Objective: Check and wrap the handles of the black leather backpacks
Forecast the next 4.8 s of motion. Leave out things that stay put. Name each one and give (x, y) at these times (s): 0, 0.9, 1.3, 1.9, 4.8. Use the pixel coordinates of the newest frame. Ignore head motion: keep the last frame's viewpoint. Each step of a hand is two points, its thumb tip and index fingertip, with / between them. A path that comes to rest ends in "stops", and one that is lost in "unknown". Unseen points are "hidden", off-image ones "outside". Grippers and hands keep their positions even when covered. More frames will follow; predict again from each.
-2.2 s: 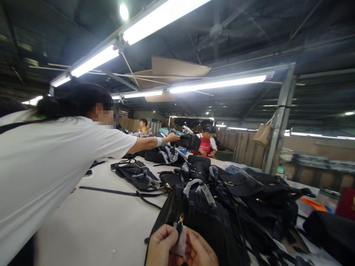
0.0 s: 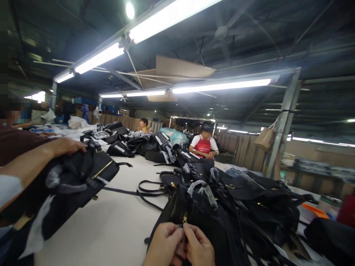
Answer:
black leather backpack with gold zipper: (196, 224) (195, 244) (195, 244) (193, 239) (192, 242)
small translucent white wrapping strip: (184, 237) outside outside (171, 263) (171, 265)
left hand: (185, 229)/(184, 238) (179, 258)/(173, 265) (177, 262)/outside (178, 252)/(175, 258) (175, 256)/outside
right hand: (185, 223)/(182, 230) (177, 245)/outside (175, 260)/outside unknown

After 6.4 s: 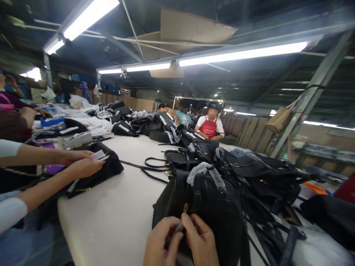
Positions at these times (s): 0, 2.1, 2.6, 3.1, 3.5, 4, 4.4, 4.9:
black leather backpack with gold zipper: (201, 211) hidden hidden (201, 207) (196, 204) stops
small translucent white wrapping strip: (180, 227) hidden hidden (183, 218) (181, 218) stops

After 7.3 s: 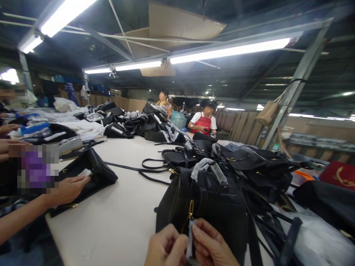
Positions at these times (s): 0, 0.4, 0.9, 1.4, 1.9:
small translucent white wrapping strip: (190, 236) (188, 239) (189, 240) (188, 233) (187, 223)
left hand: (182, 225)/(183, 245) (190, 229)/(192, 245) (188, 227)/(191, 244) (189, 226)/(186, 242) (189, 225)/(190, 239)
right hand: (194, 226)/(192, 234) (191, 227)/(192, 236) (192, 226)/(193, 238) (193, 217)/(184, 230) (193, 215)/(193, 236)

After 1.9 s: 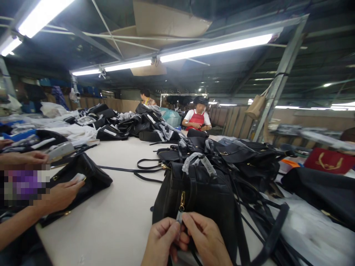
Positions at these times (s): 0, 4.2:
left hand: (181, 221)/(183, 234) (178, 221)/(180, 216)

